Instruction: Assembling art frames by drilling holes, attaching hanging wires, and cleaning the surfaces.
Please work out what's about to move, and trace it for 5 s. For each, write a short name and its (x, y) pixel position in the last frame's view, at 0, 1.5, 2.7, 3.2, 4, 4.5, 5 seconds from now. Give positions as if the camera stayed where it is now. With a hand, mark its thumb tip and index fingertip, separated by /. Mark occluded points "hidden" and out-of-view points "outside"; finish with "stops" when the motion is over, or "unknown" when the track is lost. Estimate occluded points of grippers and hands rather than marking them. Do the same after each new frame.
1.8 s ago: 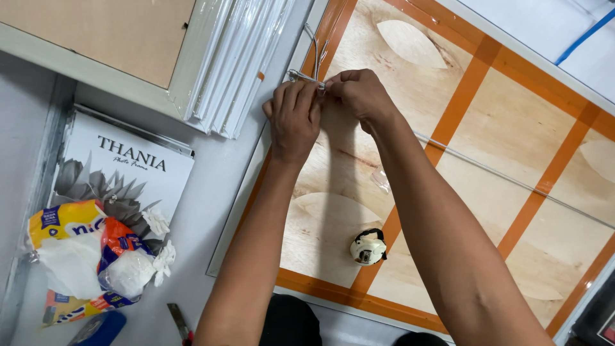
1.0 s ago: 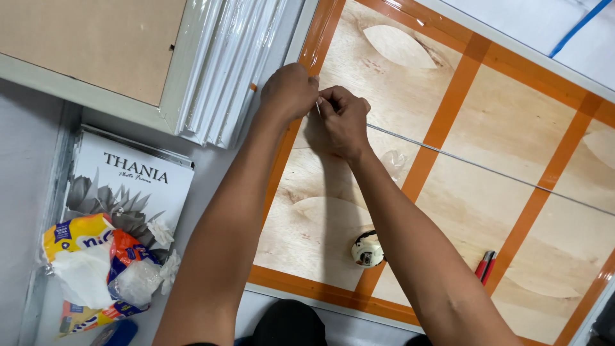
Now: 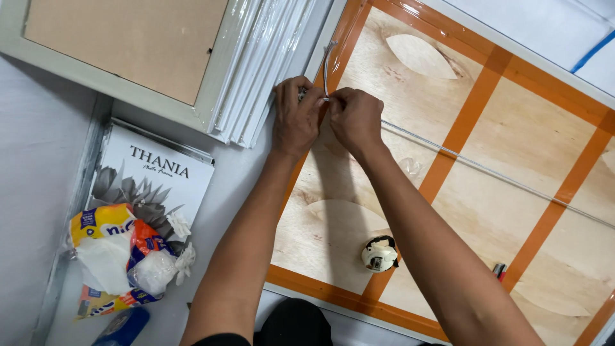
gray hanging cord: (500, 175) (493, 178) (487, 178) stops
left hand: (322, 96)/(323, 97) (315, 99)/(314, 93) (322, 75)/(317, 88) (312, 94)/(315, 90) (316, 104)/(309, 106) (300, 92)/(304, 71) (309, 88)/(313, 80)
right hand: (333, 102)/(332, 98) (327, 94)/(333, 92) (325, 105)/(321, 106) (325, 97)/(332, 91) (322, 94)/(321, 95) (321, 94)/(318, 98) (329, 90)/(329, 88)

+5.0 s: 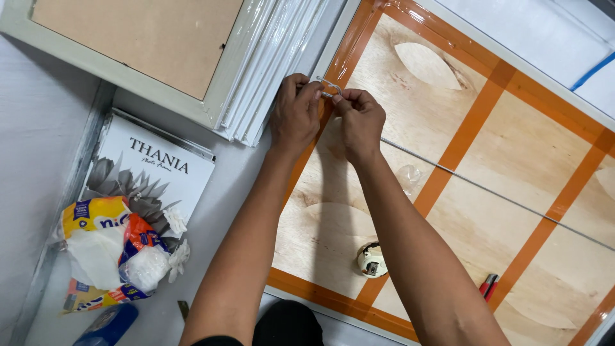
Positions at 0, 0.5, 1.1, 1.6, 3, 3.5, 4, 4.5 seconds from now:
gray hanging cord: (490, 192) (493, 185) (493, 178) (495, 179) (490, 170) (495, 172) (486, 174) (484, 174)
left hand: (317, 95)/(321, 88) (320, 94)/(321, 97) (318, 86)/(316, 85) (328, 95)/(322, 101) (324, 82)/(324, 77) (305, 81)/(307, 75) (320, 82)/(318, 80) (315, 81)/(317, 78)
right hand: (336, 98)/(336, 96) (335, 98)/(334, 97) (334, 96)/(328, 99) (332, 95)/(326, 98) (333, 84)/(331, 80) (330, 92)/(325, 87) (330, 84)/(325, 81) (324, 87)/(322, 80)

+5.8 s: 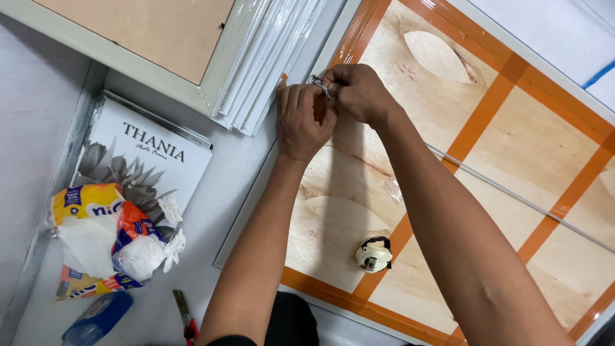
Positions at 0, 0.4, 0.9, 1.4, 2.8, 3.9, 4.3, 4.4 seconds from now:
left hand: (331, 98)/(321, 92) (324, 99)/(320, 103) (321, 94)/(319, 102) (318, 92)/(318, 102) (318, 94)/(313, 77) (334, 88)/(311, 77) (319, 81)/(317, 77) (316, 82)/(312, 80)
right hand: (330, 86)/(324, 93) (332, 101)/(330, 92) (339, 100)/(338, 97) (333, 96)/(334, 89) (341, 93)/(341, 100) (352, 81)/(346, 98) (340, 81)/(344, 85) (336, 83)/(337, 89)

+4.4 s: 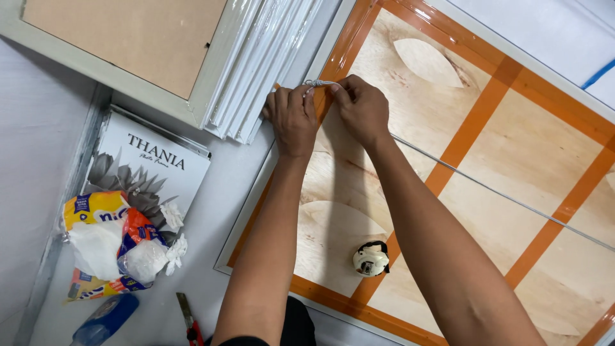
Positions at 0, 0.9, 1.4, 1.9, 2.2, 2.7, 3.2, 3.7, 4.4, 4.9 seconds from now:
gray hanging cord: (495, 191) (490, 186) (495, 188) (495, 190) (494, 191) (494, 189) (493, 164) (452, 210) (507, 156) (507, 156)
left hand: (313, 87)/(309, 85) (306, 89)/(300, 74) (301, 89)/(299, 92) (299, 91)/(294, 91) (312, 95)/(313, 78) (320, 88)/(320, 93) (329, 98)/(334, 96) (379, 177)/(391, 164) (358, 292)/(348, 260) outside
right hand: (334, 86)/(335, 93) (329, 93)/(331, 105) (331, 92)/(331, 107) (331, 97)/(329, 114) (330, 91)/(331, 113) (329, 97)/(334, 117) (571, 199)/(581, 213) (513, 285)/(544, 263) (461, 326)/(488, 319) outside

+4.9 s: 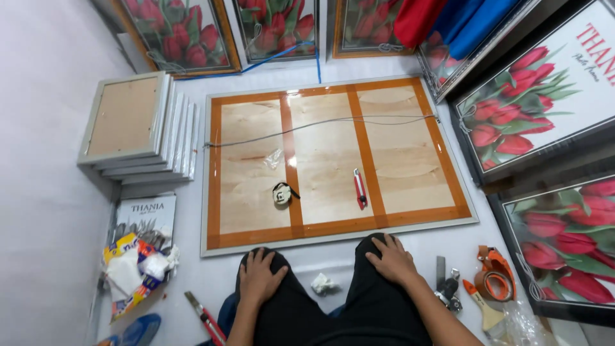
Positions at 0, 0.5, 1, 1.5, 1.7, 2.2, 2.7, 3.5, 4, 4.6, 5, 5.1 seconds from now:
cream tape measure with black strap: (282, 194) (282, 194) (283, 199) (167, 269) (166, 260) stops
crumpled white tissue: (322, 284) (322, 284) (322, 284) (322, 284) (322, 284) (322, 284) (322, 284) (306, 247) (234, 238) (207, 235) stops
left hand: (285, 269)/(268, 253) (287, 269)/(260, 257) (278, 249)/(256, 245) (273, 257)/(260, 251) (274, 250)/(260, 245) (281, 247)/(258, 244) (289, 241)/(264, 236) (304, 255)/(301, 250) (193, 257)/(179, 268) (194, 256)/(178, 261) (193, 248)/(180, 259) (196, 247)/(181, 259)
right hand: (368, 255)/(375, 241) (343, 248)/(350, 233) (274, 208)/(281, 189) (173, 261)/(163, 242) (209, 249)/(200, 239) (314, 259)/(312, 245) (408, 228)/(404, 222) (300, 245)/(300, 236) (223, 243)/(221, 237) (198, 243)/(193, 242) (198, 242)/(190, 233) (197, 246)/(191, 228)

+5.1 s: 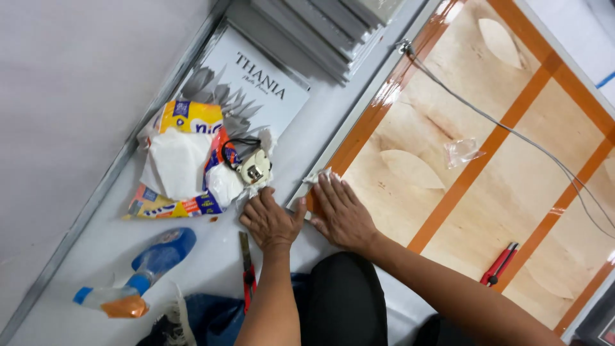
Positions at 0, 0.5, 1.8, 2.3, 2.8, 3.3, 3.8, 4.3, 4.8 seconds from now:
crumpled white tissue: (321, 177) (376, 101) (437, 21) (436, 17) (419, 41) (421, 40) (497, 62) (527, 95) (575, 140)
left hand: (303, 201)/(271, 191) (303, 199)/(271, 190) (400, 82)/(317, 120) (352, 103)/(280, 122) (352, 103)/(281, 123) (353, 101)/(280, 122) (351, 98)/(281, 123) (362, 98)/(316, 124) (372, 105)/(353, 113)
right hand: (312, 210)/(320, 174) (353, 125)/(379, 94) (418, 30)/(439, 19) (416, 17)/(446, 12) (447, 19)/(447, 0) (445, 33)/(447, 23) (496, 59)/(515, 56) (524, 94)/(546, 94) (563, 129)/(584, 126)

